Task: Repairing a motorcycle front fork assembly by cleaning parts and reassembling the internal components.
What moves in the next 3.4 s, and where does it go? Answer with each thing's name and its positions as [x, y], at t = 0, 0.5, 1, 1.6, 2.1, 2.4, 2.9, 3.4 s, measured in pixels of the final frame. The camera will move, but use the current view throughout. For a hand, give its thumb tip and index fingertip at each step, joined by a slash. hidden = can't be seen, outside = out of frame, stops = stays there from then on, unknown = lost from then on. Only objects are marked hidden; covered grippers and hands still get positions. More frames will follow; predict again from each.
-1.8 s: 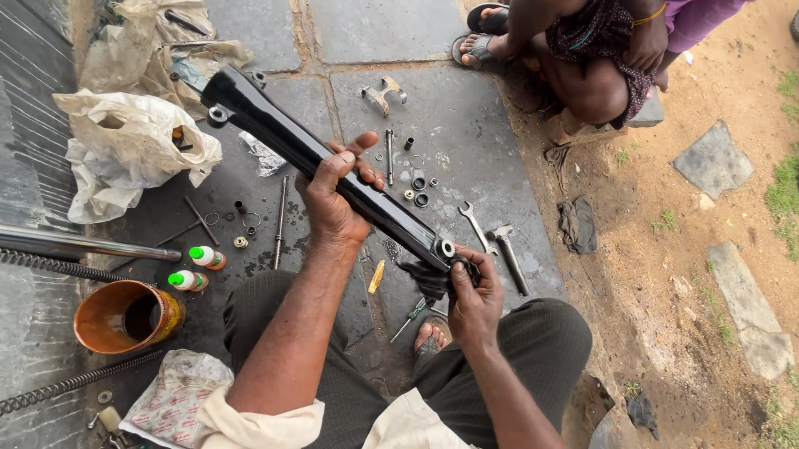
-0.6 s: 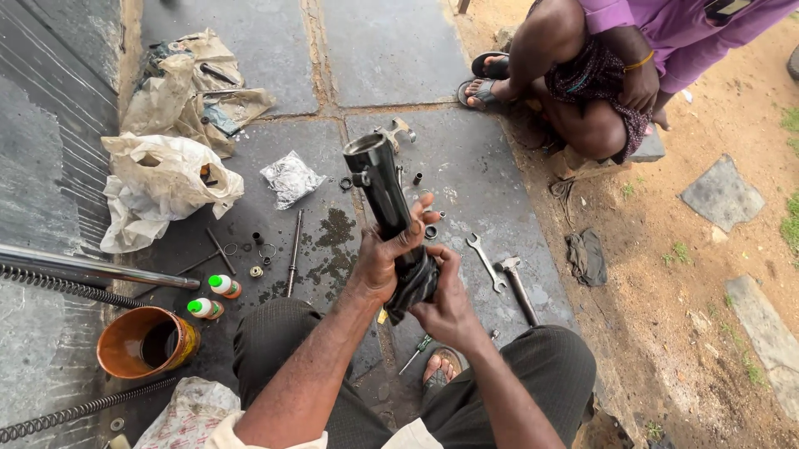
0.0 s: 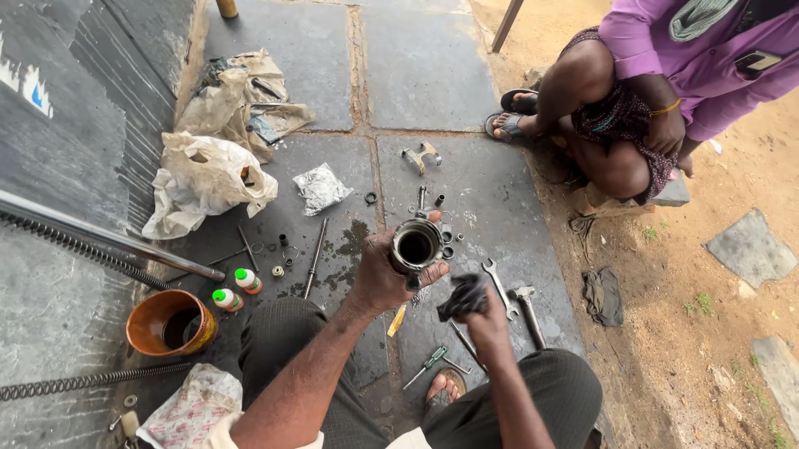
black fork outer tube: [416, 253] [415, 278] [419, 285] [407, 293] [422, 296] [405, 260] [401, 217] [417, 225]
dark striped rag: [464, 297] [511, 270] [488, 294] [487, 327] [482, 309] [480, 273] [475, 330] hidden
left hand: [446, 264]/[433, 221] [429, 285]/[424, 266] [427, 295]/[431, 275] [437, 301]/[436, 293] [442, 307]/[459, 291] [439, 260]/[438, 258] [424, 224]/[418, 225] [441, 232]/[433, 206]
right hand: [460, 310]/[462, 290] [508, 299]/[519, 239] [489, 319]/[502, 282] [487, 341]/[489, 336] [459, 335]/[471, 328] [461, 310]/[460, 304] [470, 313]/[484, 329] [458, 324]/[464, 325]

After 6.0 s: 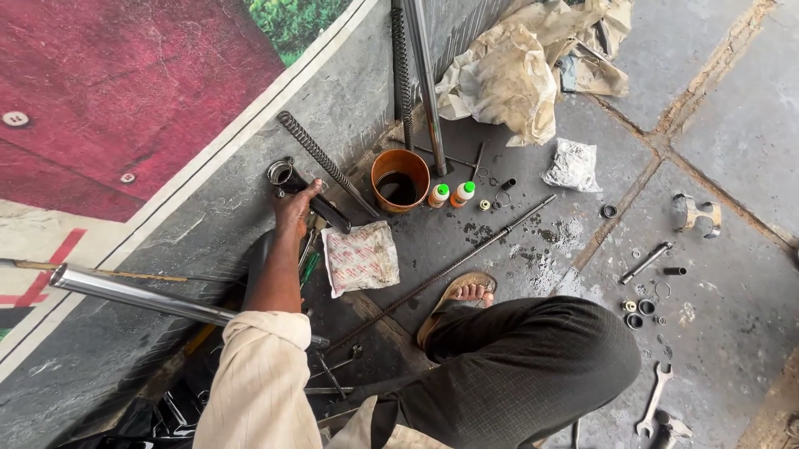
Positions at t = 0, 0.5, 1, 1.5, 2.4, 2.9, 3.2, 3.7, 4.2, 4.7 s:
dark striped rag: hidden hidden hidden outside [679, 432] outside outside outside [661, 446] outside
small metal bolt: hidden hidden hidden hidden [675, 415] [680, 434] hidden hidden hidden hidden
left hand: [319, 186]/[301, 182] [323, 192]/[310, 192] [333, 218]/[307, 214] [690, 441]/[703, 420] [681, 406]/[685, 416] [636, 434]/[685, 428] [624, 446]/[638, 429] [616, 439]/[637, 425] [657, 414]/[657, 428] [650, 437]/[633, 435]

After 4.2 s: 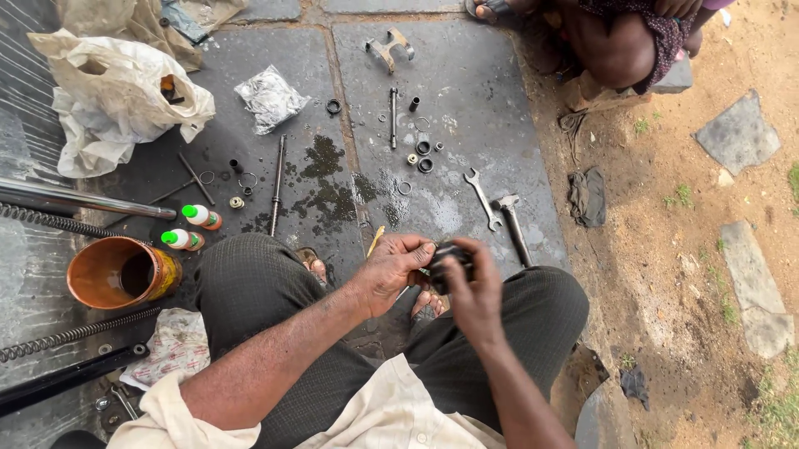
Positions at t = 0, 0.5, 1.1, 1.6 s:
dark striped rag: [448, 266] [458, 277] [471, 290] [461, 279]
small metal bolt: hidden hidden [456, 281] [445, 266]
left hand: [430, 246]/[440, 253] [436, 271]/[434, 276] [451, 285]/[456, 299] [436, 278]/[433, 271]
right hand: [456, 258]/[460, 244] [443, 278]/[439, 264] [473, 277]/[465, 270] [472, 250]/[457, 254]

